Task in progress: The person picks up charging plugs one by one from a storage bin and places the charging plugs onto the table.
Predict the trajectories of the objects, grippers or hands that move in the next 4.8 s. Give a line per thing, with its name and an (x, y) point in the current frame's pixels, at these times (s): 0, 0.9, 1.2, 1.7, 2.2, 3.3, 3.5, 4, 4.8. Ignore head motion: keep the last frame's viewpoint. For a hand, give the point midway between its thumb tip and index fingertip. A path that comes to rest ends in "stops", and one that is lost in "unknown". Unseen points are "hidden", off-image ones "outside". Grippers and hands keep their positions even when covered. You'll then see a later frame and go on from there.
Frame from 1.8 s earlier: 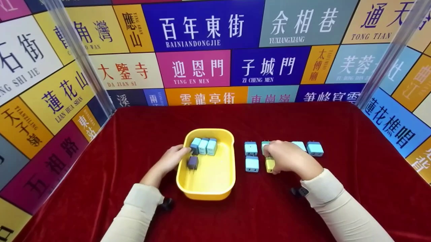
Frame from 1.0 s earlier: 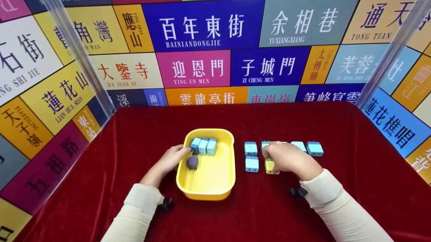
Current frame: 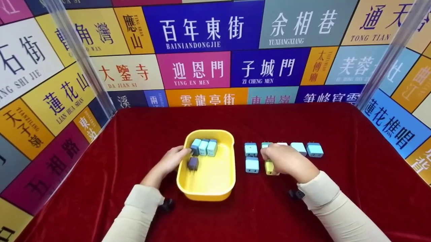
dark purple charging plug: (193, 163) (193, 163) (193, 163) (193, 163) (193, 163) (192, 166) (196, 168) (208, 168) (208, 171)
right hand: (276, 164) (263, 145) (250, 143) (230, 154) (213, 155) (199, 164) (200, 165) (212, 163) (209, 166)

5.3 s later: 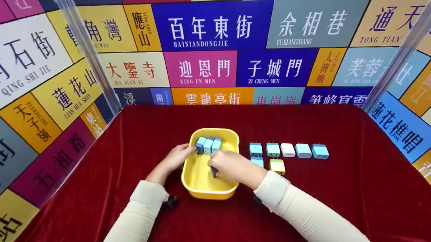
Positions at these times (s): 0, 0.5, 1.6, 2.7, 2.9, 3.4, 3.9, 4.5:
dark purple charging plug: (215, 171) (218, 170) (245, 160) (280, 152) (286, 150) (292, 152) (294, 156) (294, 162)
right hand: (220, 168) (222, 168) (246, 159) (282, 151) (287, 149) (294, 151) (296, 154) (295, 160)

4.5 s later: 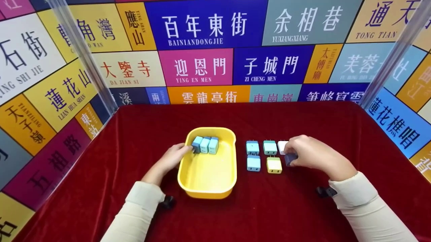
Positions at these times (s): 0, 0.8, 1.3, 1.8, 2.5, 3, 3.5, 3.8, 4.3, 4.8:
right hand: (292, 157) (293, 163) (293, 163) (296, 159) (291, 153) (282, 141) (263, 139) (250, 139) (232, 135) (217, 141)

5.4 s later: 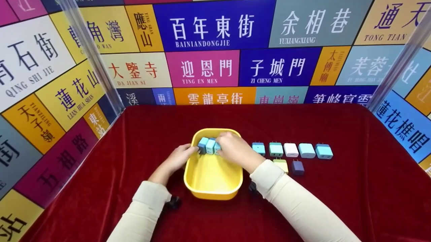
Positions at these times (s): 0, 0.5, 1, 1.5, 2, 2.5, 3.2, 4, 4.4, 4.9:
light blue charging plug: (218, 148) (221, 155) (225, 162) (221, 163) (220, 169) (222, 168) (221, 170) (240, 154) (257, 154) (278, 158)
right hand: (222, 145) (224, 148) (228, 157) (226, 159) (220, 163) (228, 165) (226, 167) (240, 152) (258, 150) (278, 154)

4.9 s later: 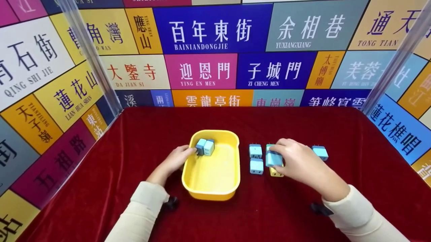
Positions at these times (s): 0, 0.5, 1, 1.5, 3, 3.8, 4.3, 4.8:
light blue charging plug: (274, 159) (291, 160) (312, 161) (313, 166) (308, 170) stops
right hand: (274, 155) (293, 157) (312, 158) (314, 162) (308, 168) (305, 161) (303, 162) (297, 162)

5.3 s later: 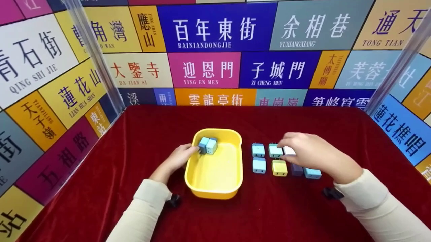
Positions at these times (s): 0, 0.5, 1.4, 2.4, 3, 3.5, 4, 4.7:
light blue charging plug: (211, 146) (211, 146) (211, 146) (211, 146) (210, 148) (214, 153) (218, 159) (219, 167)
right hand: (284, 151) (261, 149) (235, 151) (216, 143) (215, 149) (218, 147) (222, 153) (222, 162)

